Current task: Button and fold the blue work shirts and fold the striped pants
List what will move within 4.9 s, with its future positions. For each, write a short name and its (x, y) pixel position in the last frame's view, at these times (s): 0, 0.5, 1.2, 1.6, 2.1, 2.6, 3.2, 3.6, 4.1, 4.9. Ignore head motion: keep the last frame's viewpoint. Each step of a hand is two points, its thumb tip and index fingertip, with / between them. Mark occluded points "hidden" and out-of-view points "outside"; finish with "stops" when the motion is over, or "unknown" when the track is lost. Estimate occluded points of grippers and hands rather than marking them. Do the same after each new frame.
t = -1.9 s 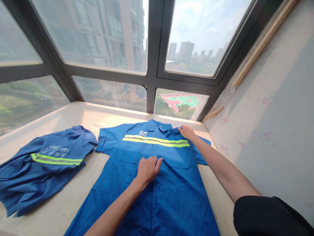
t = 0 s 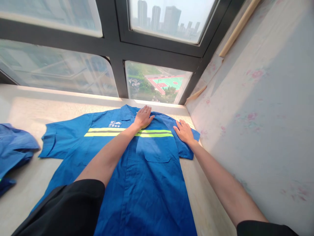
left hand: (154, 117)/(152, 108) (161, 151)/(158, 136) (154, 145)/(153, 137) (149, 147)/(146, 139) (142, 151)/(136, 140) (143, 152)/(136, 141) (114, 121)/(113, 115) (113, 120)/(108, 114) (110, 121)/(105, 114) (102, 119)/(103, 118)
right hand: (174, 127)/(176, 121) (174, 127)/(175, 121) (171, 135)/(175, 127) (173, 139)/(173, 133) (178, 141)/(183, 135) (178, 145)/(187, 143) (152, 128)/(155, 121) (160, 130)/(163, 123) (171, 131)/(172, 124) (178, 131)/(178, 125)

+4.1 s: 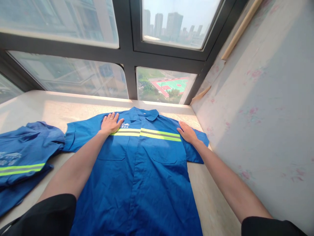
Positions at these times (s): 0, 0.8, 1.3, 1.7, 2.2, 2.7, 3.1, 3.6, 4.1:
blue work shirt with chest pockets and yellow stripes: (136, 165) (136, 165) (136, 165) (136, 165) (131, 168) (131, 170) (130, 170) (131, 168) (136, 166)
left hand: (123, 119)/(118, 114) (116, 118)/(116, 117) (150, 138)/(147, 130) (172, 178)/(164, 160) (160, 172)/(155, 159) (158, 171)/(155, 159) (158, 171)/(155, 159) (154, 172)/(150, 157) (72, 196)/(58, 201)
right hand: (178, 128)/(178, 122) (185, 129)/(185, 123) (181, 137)/(180, 130) (185, 173)/(186, 171) (183, 191)/(189, 205) (173, 218)/(167, 210) outside outside outside

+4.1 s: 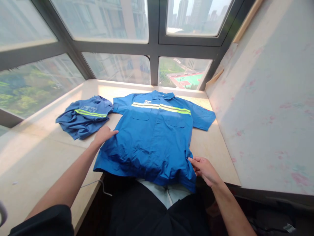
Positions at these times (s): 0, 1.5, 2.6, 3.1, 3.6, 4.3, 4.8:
blue work shirt with chest pockets and yellow stripes: (153, 136) (152, 135) (152, 134) (154, 137) (159, 137) stops
crumpled blue work shirt with back lettering: (86, 116) (86, 116) (86, 116) (86, 116) (86, 116) (75, 119) (73, 118)
left hand: (120, 132)/(113, 134) (104, 151)/(97, 149) (120, 122)/(115, 123) unknown
right hand: (187, 158)/(192, 165) (202, 171)/(203, 176) (200, 137)/(202, 135) (199, 121)/(200, 122) (206, 118)/(207, 117) (180, 122)/(183, 117) (180, 122)/(184, 117)

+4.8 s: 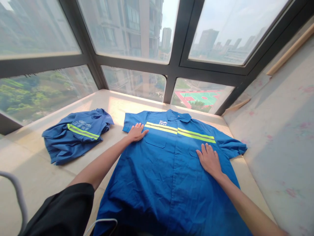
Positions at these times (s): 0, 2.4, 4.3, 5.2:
blue work shirt with chest pockets and yellow stripes: (174, 167) hidden (170, 147) (171, 146)
left hand: (148, 131)/(144, 125) (189, 135)/(186, 127) (195, 113)/(196, 117) (208, 125)/(205, 118)

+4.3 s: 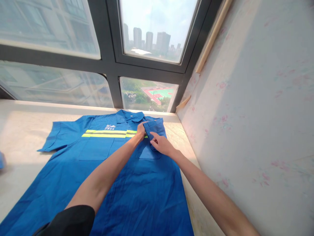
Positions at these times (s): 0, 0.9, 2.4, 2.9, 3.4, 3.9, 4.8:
blue work shirt with chest pockets and yellow stripes: (118, 172) (121, 168) (124, 173) (123, 174) (123, 178) (125, 175) (127, 170)
left hand: (148, 118)/(150, 121) (163, 128)/(161, 120) (54, 138)/(46, 143) (59, 136)/(47, 140) (59, 146)/(51, 147) unknown
right hand: (152, 142)/(149, 133) (161, 158)/(162, 147) (146, 145)/(149, 138) (78, 153)/(79, 142) (78, 156)/(80, 146) (77, 161)/(78, 151) (113, 128)/(110, 126)

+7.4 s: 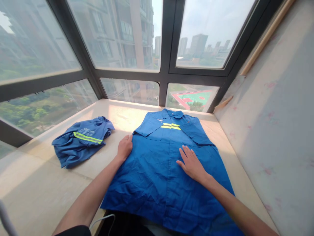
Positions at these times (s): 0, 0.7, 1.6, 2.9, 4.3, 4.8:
blue work shirt with chest pockets and yellow stripes: (169, 157) (169, 157) (174, 153) (176, 161) (176, 167) (173, 158)
left hand: (131, 141)/(133, 136) (186, 170)/(182, 158) (161, 207)/(170, 201) (136, 193)/(144, 196) (160, 137)/(151, 139) (161, 121)/(155, 124)
right hand: (177, 161)/(178, 149) (189, 160)/(190, 149) (190, 235)/(181, 198) (234, 206)/(236, 214) (205, 145)/(206, 148) (191, 124)/(196, 127)

